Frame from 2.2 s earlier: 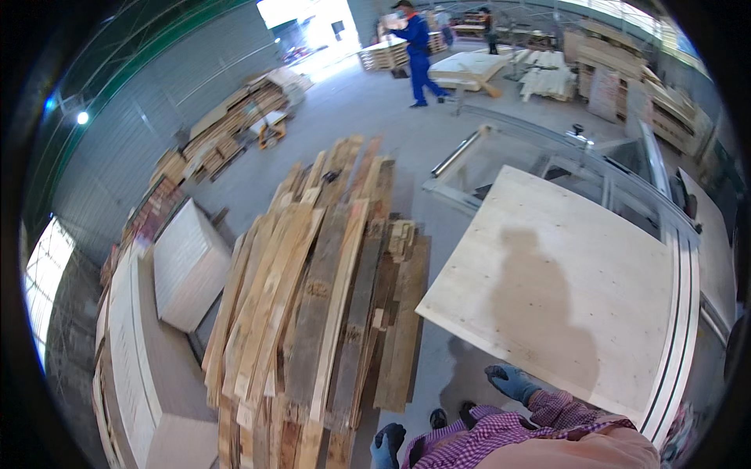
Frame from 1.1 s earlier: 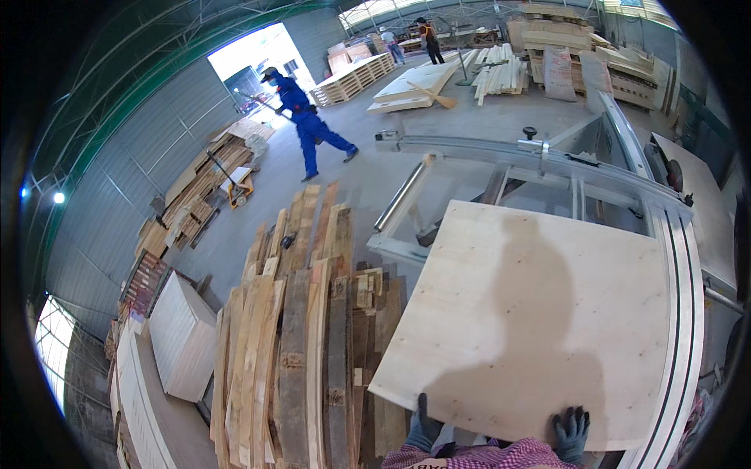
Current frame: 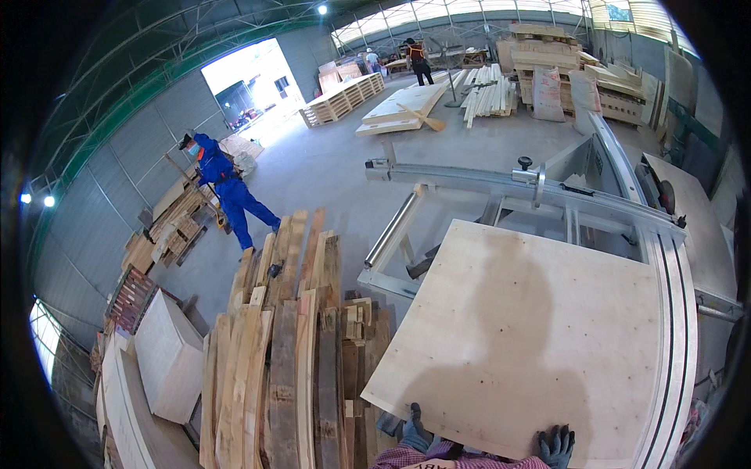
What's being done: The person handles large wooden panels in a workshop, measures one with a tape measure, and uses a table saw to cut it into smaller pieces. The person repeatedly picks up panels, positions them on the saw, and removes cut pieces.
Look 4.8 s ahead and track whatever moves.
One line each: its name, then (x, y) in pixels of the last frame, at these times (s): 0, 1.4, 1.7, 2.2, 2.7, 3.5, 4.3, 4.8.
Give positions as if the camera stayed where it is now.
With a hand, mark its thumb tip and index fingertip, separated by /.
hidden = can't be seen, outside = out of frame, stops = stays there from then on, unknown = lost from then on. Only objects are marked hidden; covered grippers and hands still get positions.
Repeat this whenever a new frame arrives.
large plywood panel: (526, 337) (515, 348) (516, 342) (522, 340) (528, 341) (556, 376) outside outside
left hand: (414, 406)/(428, 403) (254, 261)/(251, 260) (241, 248)/(248, 251) (280, 278)/(273, 274) (389, 376)/(367, 364) (376, 375)/(375, 377) (427, 463)/(419, 452) outside/(492, 458)
right hand: (543, 448)/(543, 436) (551, 440)/(553, 428) (556, 437)/(557, 426) (554, 443)/(555, 431) (542, 450)/(543, 436) (549, 457)/(550, 438) outside outside

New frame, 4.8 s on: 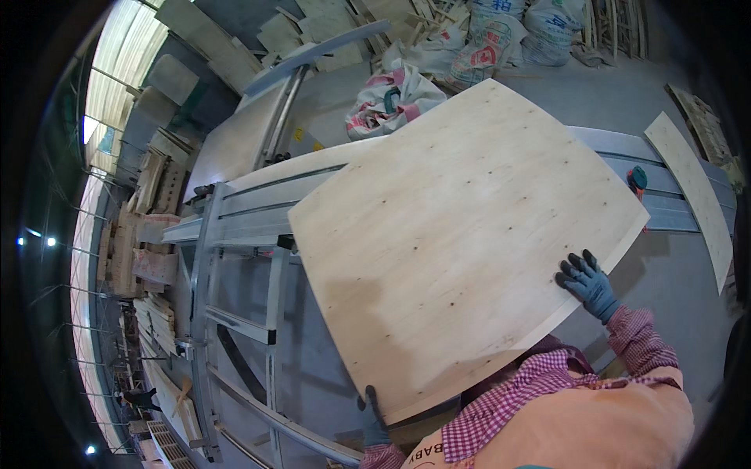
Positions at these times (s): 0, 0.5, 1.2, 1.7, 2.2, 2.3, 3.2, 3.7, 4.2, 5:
large plywood panel: (452, 240) (474, 195) (453, 202) (476, 187) (329, 126) stops
narrow plywood offcut: (695, 188) (695, 188) (695, 188) (695, 188) (695, 188) (704, 216) (706, 228) (703, 203) (701, 172) (629, 100)
green tape measure with orange strap: (636, 179) (636, 179) (629, 158) (644, 215) (431, 143) stops
left hand: (370, 389)/(373, 387) (423, 368)/(420, 365) (403, 377)/(397, 390) (497, 354)/(493, 362) (620, 288)/(620, 288) (652, 257)/(651, 259) (691, 224)/(689, 229) (682, 213)/(680, 213) (694, 190)/(688, 194) (624, 109)/(620, 117)
right hand: (576, 285)/(559, 276) (612, 252)/(607, 235) (634, 171)/(630, 141) (658, 221)/(657, 195) (714, 304)/(717, 306) (709, 300)/(703, 304) (722, 306)/(716, 306) (727, 285)/(720, 284) (731, 241)/(724, 241) (668, 95)/(665, 103)

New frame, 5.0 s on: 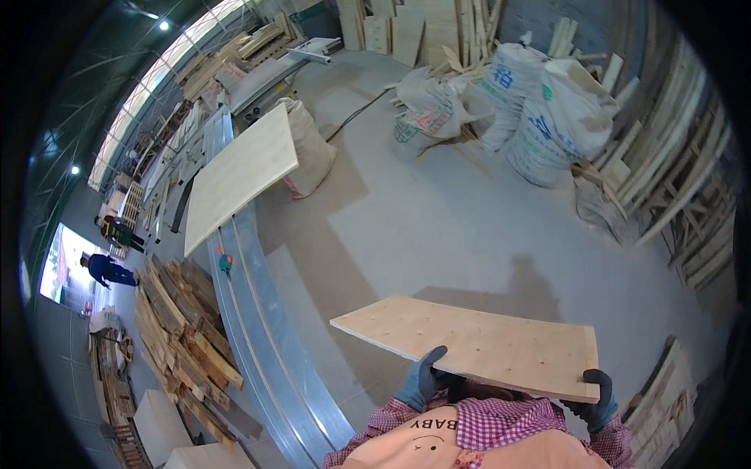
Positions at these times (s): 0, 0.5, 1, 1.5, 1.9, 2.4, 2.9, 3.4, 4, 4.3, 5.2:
narrow plywood offcut: (475, 344) (433, 193) (389, 114) (411, 76) (396, 69) (380, 61) (366, 55) (371, 43) (384, 24) (395, 16) (381, 10)
left hand: (442, 350)/(450, 345) (399, 213)/(408, 217) (357, 141)/(369, 141) (332, 92)/(337, 93) (272, 81)/(268, 86) (232, 87)/(231, 91) (306, 68)/(302, 75) (322, 62)/(317, 68) (330, 41)/(323, 37) (330, 31)/(325, 29) (378, 12)/(381, 8)
right hand: (592, 377)/(580, 377) (516, 165)/(510, 176) (410, 83)/(407, 86) (385, 59)/(389, 65) (352, 60)/(355, 62) (351, 58)/(354, 57) (361, 45)/(365, 46) (371, 41)/(376, 46) (385, 20)/(389, 23) (392, 10)/(396, 10) (388, 12)/(387, 12)

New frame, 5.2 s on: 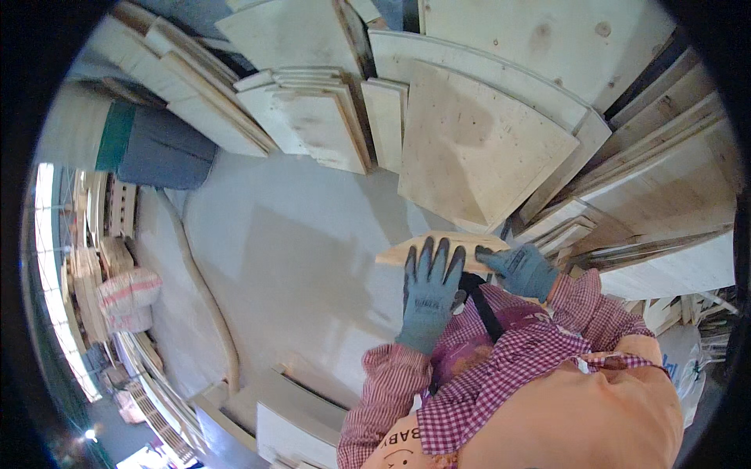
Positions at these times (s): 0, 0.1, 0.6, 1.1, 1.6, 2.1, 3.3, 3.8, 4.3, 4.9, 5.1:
narrow plywood offcut: (452, 252) (431, 236) (389, 224) (349, 226) (334, 234) (313, 229) (340, 220) (339, 217) (334, 188) (331, 124) (319, 116)
squarish knotty plywood sheet: (475, 147) (475, 147) (467, 141) (454, 186) (446, 212) (439, 212) (476, 154) (465, 136) stops
left hand: (458, 293)/(454, 255) (448, 264)/(451, 232) (364, 221)/(373, 204) (332, 219)/(338, 204) (316, 220)/(321, 206) (309, 211)/(315, 201) (307, 217)/(312, 208) (310, 207)/(316, 199) (324, 179)/(329, 171) (364, 135)/(366, 134) (366, 124)/(369, 116)
right hand: (499, 273)/(481, 253) (485, 258)/(465, 239) (511, 119)/(522, 100) (498, 181)/(507, 169) (485, 216)/(488, 201) (482, 218)/(479, 204) (515, 142)/(513, 114) (522, 128)/(528, 86) (531, 131)/(530, 92) (542, 138)/(536, 94) (542, 138)/(536, 94)

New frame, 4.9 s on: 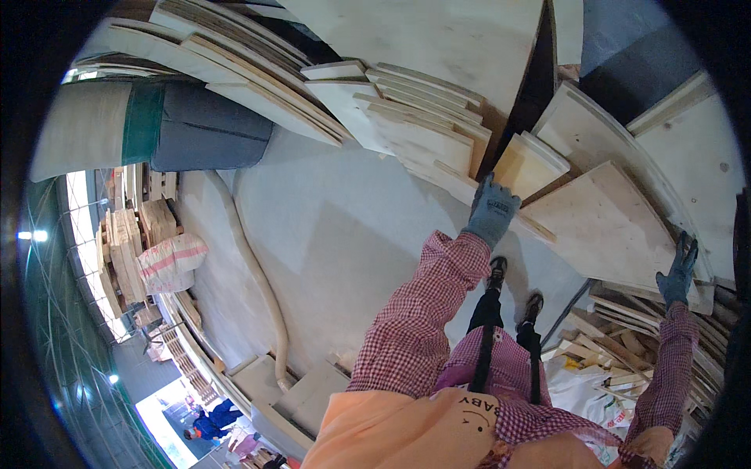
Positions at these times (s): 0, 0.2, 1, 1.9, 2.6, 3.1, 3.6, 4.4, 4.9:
narrow plywood offcut: (469, 193) (460, 186) (398, 229) (229, 307) (207, 436) (207, 436) hidden hidden hidden
left hand: (502, 208)/(504, 206) (510, 198)/(516, 187) (465, 294)/(449, 266) (477, 392)/(462, 394) (433, 377)/(431, 378) (562, 359)/(565, 353) (589, 361)/(589, 358) (553, 436)/(554, 430) outside/(541, 464)
right hand: (665, 273)/(684, 234) (664, 274)/(684, 234) (496, 246)/(494, 224) (478, 148)/(469, 126) (493, 221)/(498, 215) (358, 219)/(362, 218) (460, 414)/(459, 406) outside outside

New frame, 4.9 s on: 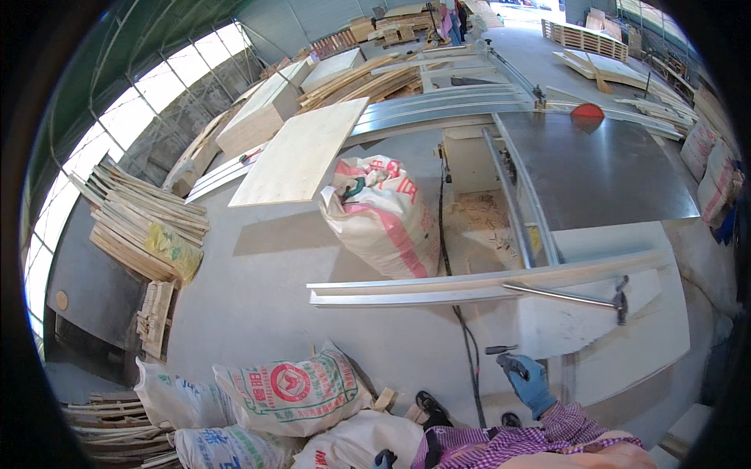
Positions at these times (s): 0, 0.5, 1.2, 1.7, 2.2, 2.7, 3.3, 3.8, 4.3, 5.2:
green tape measure with orange strap: (244, 158) (244, 158) (244, 158) (244, 158) (244, 158) (244, 158) (253, 161) (248, 189) (254, 299) (393, 436)
left hand: (386, 443)/(387, 441) (331, 394)/(333, 390) (300, 325)/(304, 325) (263, 303)/(269, 303) (252, 279)/(254, 279) (233, 198)/(226, 189) (259, 166)/(257, 162) (254, 196)/(267, 193) (264, 296)/(278, 304) (396, 412)/(407, 427)
right hand: (507, 371)/(503, 356) (393, 303)/(389, 283) (363, 307)/(376, 300) (351, 285)/(362, 279) (298, 234)/(304, 233) (270, 210)/(274, 210) (256, 201)/(261, 202) (248, 214)/(264, 212) (268, 318)/(283, 305) (384, 428)/(415, 439)

